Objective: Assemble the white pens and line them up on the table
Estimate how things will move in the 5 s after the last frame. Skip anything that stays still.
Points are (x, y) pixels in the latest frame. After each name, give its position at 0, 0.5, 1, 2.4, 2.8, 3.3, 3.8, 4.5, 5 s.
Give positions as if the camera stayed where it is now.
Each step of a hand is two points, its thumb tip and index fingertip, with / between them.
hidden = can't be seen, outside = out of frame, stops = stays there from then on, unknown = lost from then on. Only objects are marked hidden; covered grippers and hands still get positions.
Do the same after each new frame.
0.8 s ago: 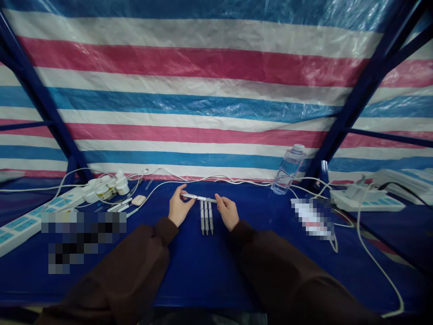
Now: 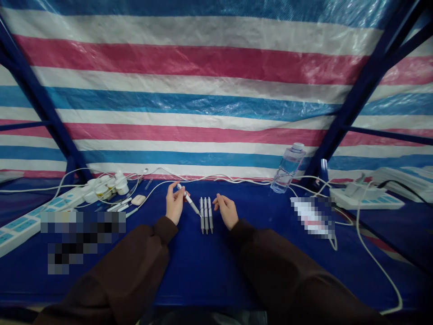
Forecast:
white pen with grey grip: (190, 201) (188, 204) (189, 203) (190, 210) (191, 206) (194, 204) (197, 215) stops
left hand: (185, 187)/(181, 182) (187, 187)/(184, 181) (187, 187)/(184, 182) (195, 199)/(191, 200) (195, 203)/(191, 208) (196, 204)/(194, 204) (198, 203)/(197, 198) (198, 204)/(200, 198) (197, 204)/(200, 200)

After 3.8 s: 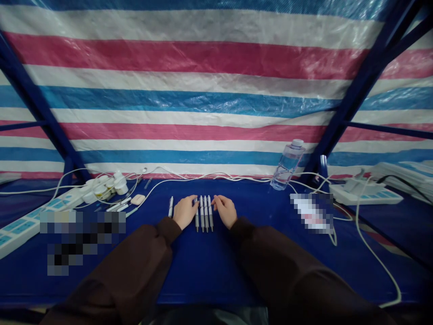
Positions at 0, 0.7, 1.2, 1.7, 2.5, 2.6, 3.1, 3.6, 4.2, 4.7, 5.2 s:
white pen with grey grip: (170, 207) (170, 207) (170, 207) (178, 201) (191, 190) (195, 193) (206, 193) (203, 195) (202, 197) stops
left hand: (198, 201)/(197, 196) (198, 202)/(199, 197) (197, 203)/(200, 198) (173, 203)/(172, 185) (191, 193)/(194, 187) (195, 195)/(198, 190) (199, 197)/(197, 202) (197, 195)/(198, 193) (195, 193)/(193, 201) (192, 192)/(187, 204) (191, 192)/(187, 203)
right hand: (215, 196)/(212, 205) (215, 196)/(212, 205) (215, 196)/(212, 205) (216, 196)/(213, 205) (215, 196)/(213, 200) (215, 197)/(213, 195) (222, 197)/(216, 185) (219, 198)/(211, 195) (211, 199)/(209, 196) stops

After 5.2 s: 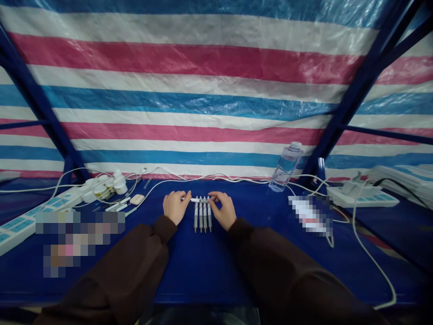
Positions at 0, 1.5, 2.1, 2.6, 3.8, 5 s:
white pen with grey grip: (200, 200) (200, 201) (200, 200) (191, 196) (189, 190) (192, 193)
grey pen grip with refill: hidden hidden hidden (213, 197) (220, 191) (214, 197)
left hand: (190, 193)/(186, 203) (193, 192)/(189, 206) (192, 192)/(189, 206) (187, 191)/(185, 204) (189, 190)/(189, 188) (189, 195)/(190, 192)
right hand: (209, 201)/(208, 197) (207, 204)/(201, 199) (213, 203)/(205, 201) (219, 200)/(211, 197) (219, 196)/(221, 195) (213, 199)/(216, 198)

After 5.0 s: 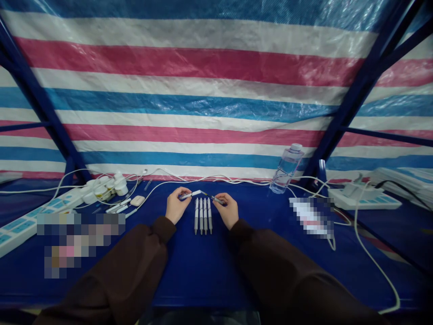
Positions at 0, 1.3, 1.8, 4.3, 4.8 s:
white pen with grey grip: (192, 194) (201, 202) stops
left hand: (190, 197)/(190, 194) (190, 202)/(194, 201) stops
right hand: (214, 201)/(216, 199) (208, 206)/(208, 203) (206, 206)/(206, 203) (214, 198)/(215, 212) unknown

